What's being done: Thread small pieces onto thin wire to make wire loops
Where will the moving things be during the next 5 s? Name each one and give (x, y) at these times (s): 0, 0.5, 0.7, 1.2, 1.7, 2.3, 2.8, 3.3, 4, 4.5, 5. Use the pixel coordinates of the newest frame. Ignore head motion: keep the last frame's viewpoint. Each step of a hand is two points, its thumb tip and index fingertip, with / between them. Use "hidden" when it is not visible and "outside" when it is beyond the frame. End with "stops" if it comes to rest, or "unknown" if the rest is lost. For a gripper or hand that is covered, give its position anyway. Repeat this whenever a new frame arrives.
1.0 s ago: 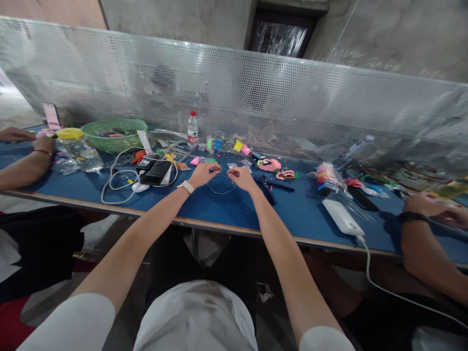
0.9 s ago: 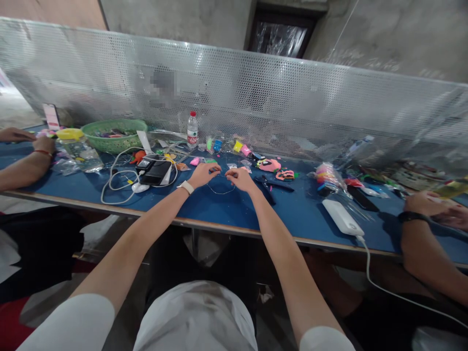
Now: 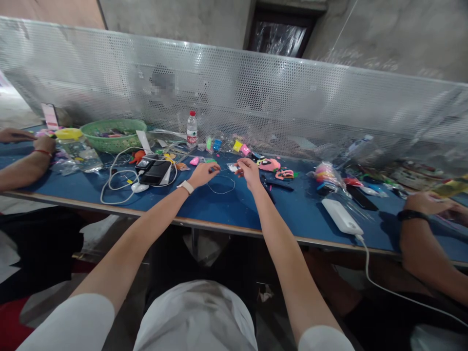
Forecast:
thin silver wire loop: (222, 192) (221, 193) (224, 192) (231, 192) (230, 193) (224, 195) (223, 194) (221, 183) (223, 182) (222, 187) (224, 187)
left hand: (219, 172)/(219, 171) (220, 172)/(220, 171) (224, 182)/(222, 181) (225, 201)/(227, 198) (225, 220)/(232, 218) (217, 175)/(219, 172) (212, 175)/(212, 177) (211, 160)/(212, 160) (219, 160)/(217, 163) (219, 158)/(216, 167) (222, 164)/(221, 167)
right hand: (236, 161)/(237, 163) (228, 174)/(225, 176) (233, 171)/(230, 171) (233, 172)/(230, 173) (234, 173)/(230, 174) (233, 173)/(232, 172) (232, 175)/(230, 175) (231, 171)/(233, 172) (231, 167)/(233, 167) (229, 165)/(232, 168) (233, 158)/(233, 165)

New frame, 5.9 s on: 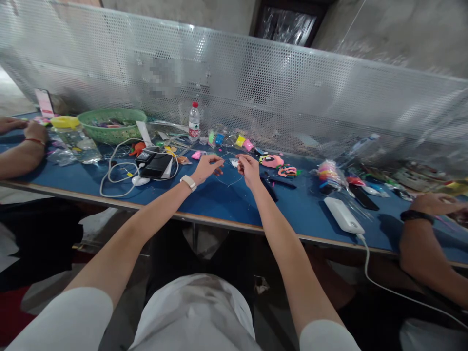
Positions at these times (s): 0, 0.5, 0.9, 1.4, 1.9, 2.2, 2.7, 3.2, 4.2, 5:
right hand: (237, 154)/(237, 157) (237, 156)/(237, 158) (237, 154)/(237, 157) (238, 155)/(237, 156) (238, 154)/(238, 156) (236, 154)/(236, 157) (229, 160)/(229, 162) (225, 161)/(226, 164) (228, 159)/(228, 153) (226, 160)/(227, 167)

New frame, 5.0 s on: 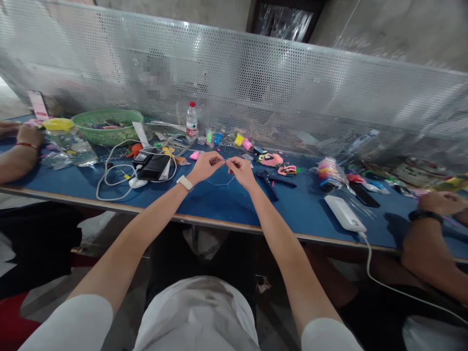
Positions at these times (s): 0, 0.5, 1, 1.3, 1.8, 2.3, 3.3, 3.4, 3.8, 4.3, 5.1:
right hand: (225, 160)/(226, 167) (226, 160)/(226, 168) (226, 161)/(226, 160) (225, 165)/(225, 159) (224, 167)/(223, 162) (223, 162)/(227, 167) (228, 159)/(224, 155) (228, 159)/(226, 152) (226, 159)/(229, 151) (226, 164)/(226, 159) (226, 159)/(229, 166)

